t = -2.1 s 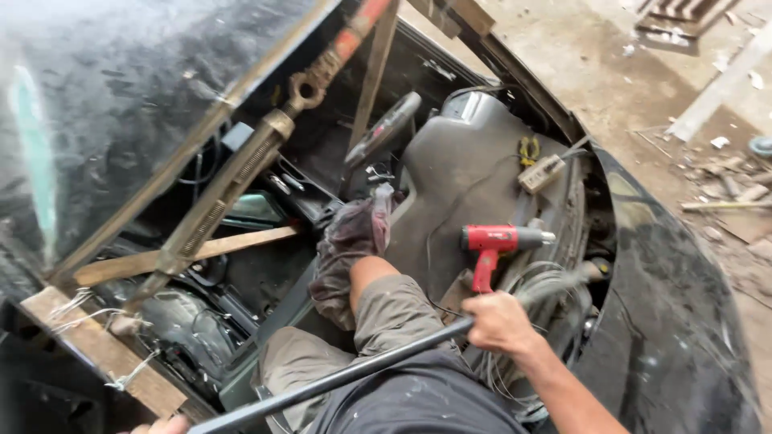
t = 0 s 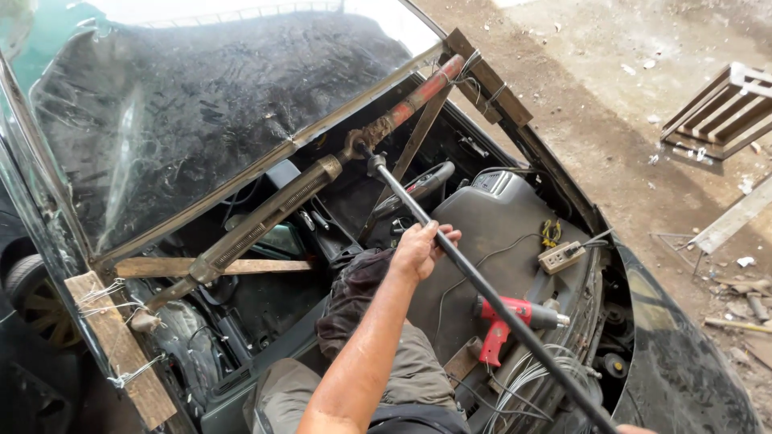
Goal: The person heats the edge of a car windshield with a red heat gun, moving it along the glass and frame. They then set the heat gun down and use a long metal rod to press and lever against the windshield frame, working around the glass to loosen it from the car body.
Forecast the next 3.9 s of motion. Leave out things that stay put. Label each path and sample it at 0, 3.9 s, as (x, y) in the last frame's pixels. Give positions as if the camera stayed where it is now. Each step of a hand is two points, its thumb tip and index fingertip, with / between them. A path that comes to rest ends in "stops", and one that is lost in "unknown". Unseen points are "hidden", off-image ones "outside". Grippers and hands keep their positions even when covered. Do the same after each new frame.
left hand: (432, 221)/(439, 226) (466, 241)/(468, 242)
right hand: (666, 420)/(678, 420) (583, 400)/(601, 402)

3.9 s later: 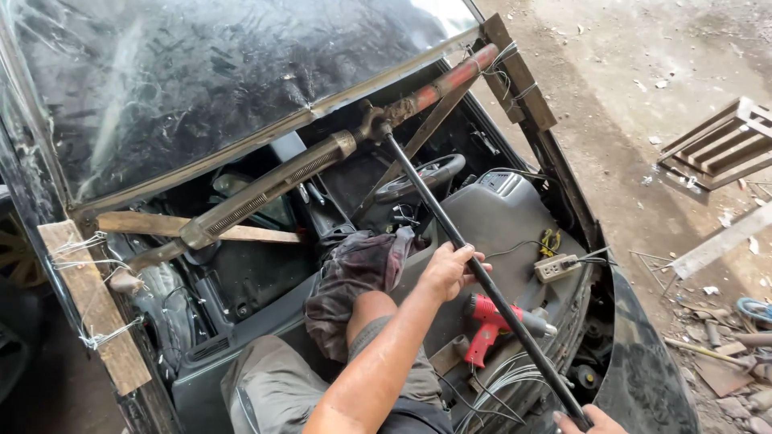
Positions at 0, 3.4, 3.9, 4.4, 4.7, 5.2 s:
long black metal rod: (470, 260) (463, 272) (457, 274) (451, 273) (447, 271) (440, 271)
left hand: (471, 245)/(472, 246) (466, 255)/(463, 256) (459, 256)/(458, 258) (453, 257)/(453, 259) (451, 257)/(450, 260) (446, 263)/(444, 262)

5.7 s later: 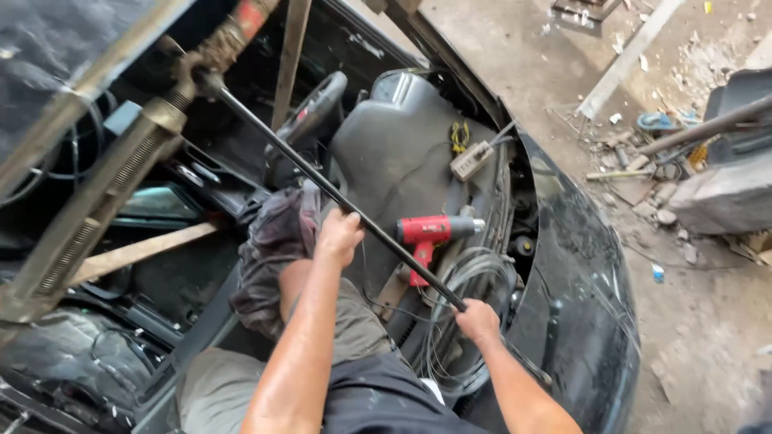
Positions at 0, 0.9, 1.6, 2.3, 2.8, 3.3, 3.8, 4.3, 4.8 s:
red heat gun: (429, 231) (429, 231) (429, 231) (437, 220) (448, 209) (443, 204) (470, 184) stops
left hand: (358, 214)/(357, 206) (309, 231)/(310, 230) (273, 262)/(275, 262) (206, 345)/(214, 341) (199, 353)/(206, 350) (206, 350)/(213, 347) (208, 351)/(214, 350) (203, 326)/(209, 325) (211, 327)/(213, 327)
right hand: (451, 301)/(457, 304) (447, 295)/(453, 300) (421, 253)/(429, 265) (410, 245)/(421, 255) (418, 230)/(430, 243) (410, 253)/(427, 250) (416, 242)/(428, 261) (436, 286)/(450, 291) (440, 282)/(454, 291)

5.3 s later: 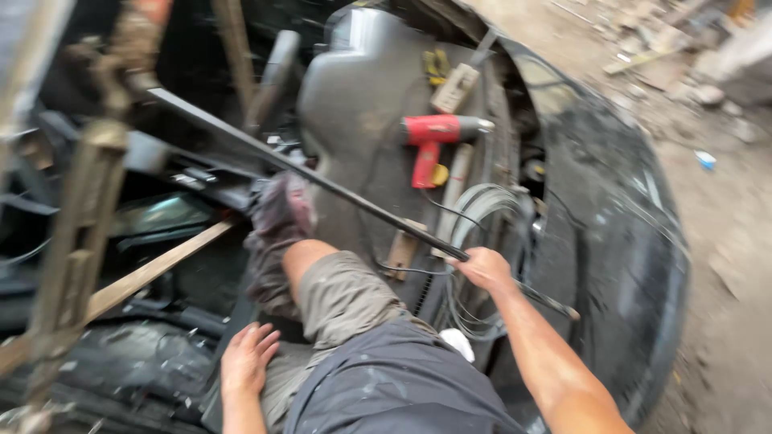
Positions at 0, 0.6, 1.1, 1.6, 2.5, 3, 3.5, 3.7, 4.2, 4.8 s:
long black metal rod: (359, 203) (370, 225) (378, 222) (344, 187) (357, 201) (339, 187) (339, 188) (337, 190) (337, 190) (355, 203)
left hand: (254, 326)/(256, 324) (269, 323)/(273, 320) (300, 261)/(304, 256) (268, 262)/(274, 255) (273, 317)/(275, 310) (257, 309)/(260, 303) (263, 299)/(265, 295) (263, 299)/(266, 294) (257, 312)/(259, 309) (271, 319)/(275, 314)
right hand: (448, 260)/(465, 266) (462, 289)/(476, 283) (452, 288)/(467, 286) (421, 239)/(436, 234) (430, 240)/(447, 239) (428, 235)/(443, 231) (419, 232)/(433, 234) (416, 238)/(430, 240) (421, 231)/(432, 228) (443, 260)/(451, 258)

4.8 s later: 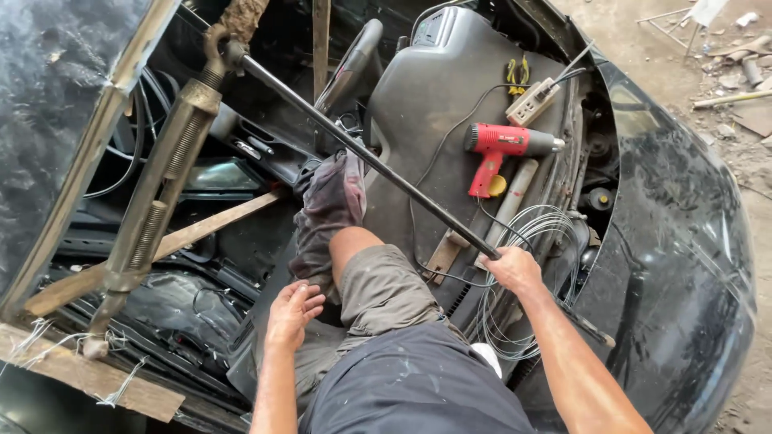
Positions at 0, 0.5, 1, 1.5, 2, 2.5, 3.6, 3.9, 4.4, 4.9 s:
long black metal rod: (404, 187) (403, 195) (384, 183) (397, 163) (386, 161) (381, 160) (384, 152) (381, 142) (378, 154) (381, 154)
left hand: (303, 286)/(307, 282) (322, 261)/(326, 257) (318, 257)/(320, 251) (305, 263)/(305, 259) (301, 270)/(302, 267) (296, 277)/(296, 274) (284, 300)/(286, 295) (273, 307)/(279, 303) (268, 313)/(273, 307) (264, 314)/(269, 310)
right hand: (482, 259)/(489, 258) (474, 274)/(487, 275) (449, 241)/(460, 243) (469, 217)/(474, 215) (465, 214)/(473, 211) (464, 215)/(469, 213) (420, 185)/(435, 185) (426, 175)/(430, 177) (413, 200)/(425, 201) (424, 189)/(425, 186)

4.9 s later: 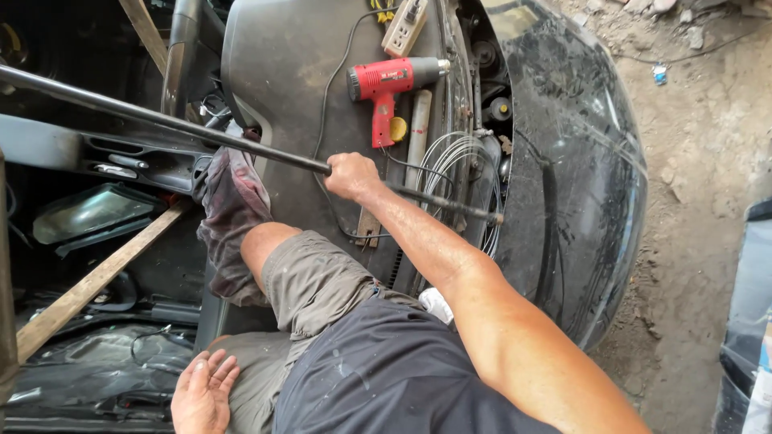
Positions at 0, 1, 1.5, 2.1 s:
long black metal rod: (271, 153) (283, 158) (278, 148) (291, 135)
left hand: (199, 359)/(206, 350) (212, 368)/(217, 359) (213, 337)/(216, 330) (185, 357)/(191, 347)
right hand: (330, 178)/(331, 173) (302, 183)/(314, 177) (294, 158)/(306, 157) (332, 162)/(332, 159)

